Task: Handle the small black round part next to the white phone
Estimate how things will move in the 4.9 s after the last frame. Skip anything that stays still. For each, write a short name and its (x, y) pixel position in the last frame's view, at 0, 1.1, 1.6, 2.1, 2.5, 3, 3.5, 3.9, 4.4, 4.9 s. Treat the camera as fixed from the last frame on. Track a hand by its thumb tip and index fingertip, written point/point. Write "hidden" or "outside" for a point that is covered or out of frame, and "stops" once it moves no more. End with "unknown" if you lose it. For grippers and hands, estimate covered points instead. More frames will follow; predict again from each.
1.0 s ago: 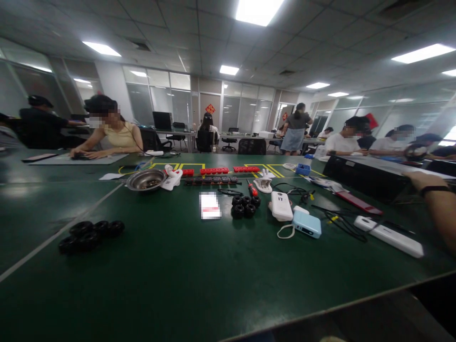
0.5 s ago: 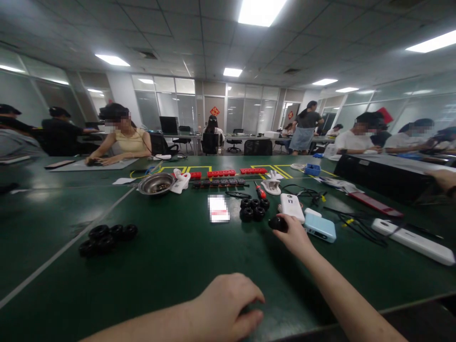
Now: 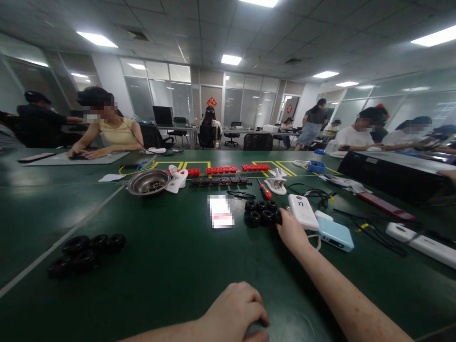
black toy wheel: (76, 245) (69, 246) (189, 227) (223, 235) (218, 239) (219, 239) (217, 239) (216, 239) (221, 239) (223, 241)
right hand: (279, 220)/(278, 208) (47, 248)/(72, 236) (182, 236)/(187, 225) (226, 218)/(217, 238) (214, 240)/(218, 237) (216, 244)/(217, 235) (222, 243)/(222, 226) (222, 245)/(222, 223) (226, 242)/(226, 220) (223, 248)/(224, 226)

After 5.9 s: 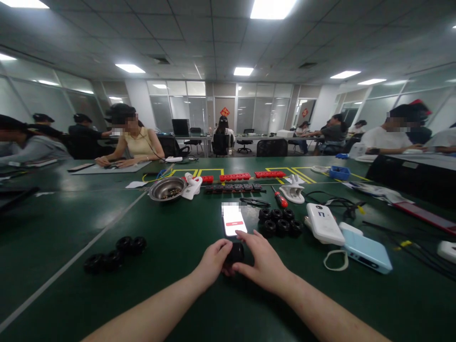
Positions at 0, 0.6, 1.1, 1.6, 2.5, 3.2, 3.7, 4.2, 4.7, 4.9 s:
right hand: (237, 263)/(235, 234) (241, 251)/(239, 245) (239, 255)/(238, 246) (240, 253)/(240, 250) (241, 256)/(238, 237) (240, 255)/(241, 253) (240, 256)/(240, 252) (241, 263)/(236, 246) (239, 263)/(235, 238) (239, 254)/(238, 241)

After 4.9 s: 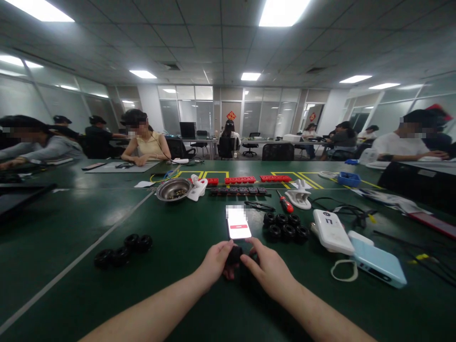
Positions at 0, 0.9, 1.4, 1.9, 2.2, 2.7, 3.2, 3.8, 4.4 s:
left hand: (234, 239)/(238, 250) (236, 242)/(239, 251) (239, 245)/(243, 252) (239, 244)/(239, 246) (239, 245)/(239, 245) (238, 248)/(238, 242) (239, 246)/(238, 242) (235, 242)/(238, 246) (237, 242)/(237, 249)
right hand: (243, 257)/(242, 245) (244, 253)/(248, 245) (241, 263)/(244, 235) (243, 263)/(242, 236) (243, 257)/(239, 242) (243, 262)/(238, 242) (243, 263)/(238, 241) (241, 266)/(239, 241) (240, 269)/(239, 238)

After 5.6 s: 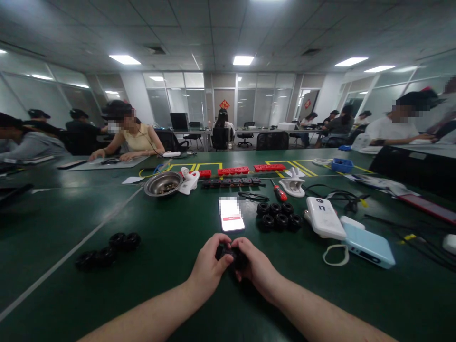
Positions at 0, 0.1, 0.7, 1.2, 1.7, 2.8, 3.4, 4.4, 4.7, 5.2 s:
left hand: (234, 253)/(232, 244) (236, 253)/(231, 238) (221, 235)/(234, 250) (227, 233)/(233, 246) (230, 239)/(231, 244) (229, 239)/(231, 245) (230, 239)/(233, 244) (228, 235)/(230, 244) (229, 236)/(231, 243) (230, 239)/(232, 245)
right hand: (238, 241)/(233, 247) (234, 248)/(233, 242) (235, 265)/(226, 236) (239, 253)/(236, 229) (238, 247)/(237, 237) (235, 253)/(234, 242) (235, 256)/(231, 246) (235, 260)/(230, 243) (234, 251)/(234, 243) (234, 252)/(235, 244)

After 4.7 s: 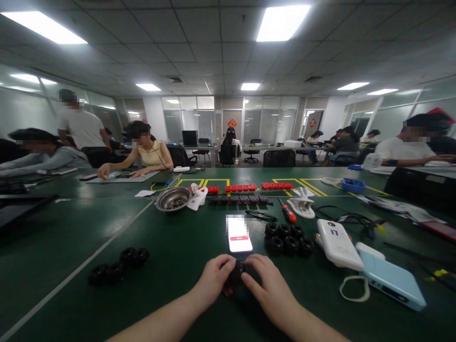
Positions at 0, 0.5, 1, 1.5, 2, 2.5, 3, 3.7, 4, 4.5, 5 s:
right hand: (243, 274)/(242, 265) (243, 276)/(243, 266) (242, 278)/(242, 265) (241, 280)/(240, 268) (240, 283)/(241, 268) (241, 281)/(240, 271) (239, 284)/(241, 273) (239, 290)/(237, 268) (240, 283)/(243, 276) (239, 283)/(239, 274) (241, 284)/(245, 279)

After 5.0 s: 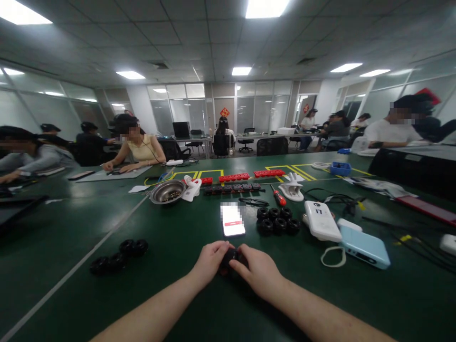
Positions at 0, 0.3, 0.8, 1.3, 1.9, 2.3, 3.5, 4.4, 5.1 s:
black toy wheel: (232, 257) (230, 259) (229, 257) (228, 259) (230, 260) (226, 260) (226, 258) (227, 258) (233, 248)
left hand: (228, 241)/(233, 252) (229, 241)/(232, 254) (228, 241)/(233, 253) (228, 241)/(232, 253) (228, 242)/(233, 251) (228, 243)/(233, 253) (225, 238)/(230, 248) (224, 239)/(231, 249) (229, 242)/(230, 240)
right hand: (232, 263)/(236, 259) (233, 261)/(234, 253) (233, 259)/(237, 261) (233, 258)/(238, 263) (232, 258)/(238, 267) (233, 256)/(238, 268) (230, 269)/(230, 251) (229, 270)/(229, 252) (235, 258)/(233, 243)

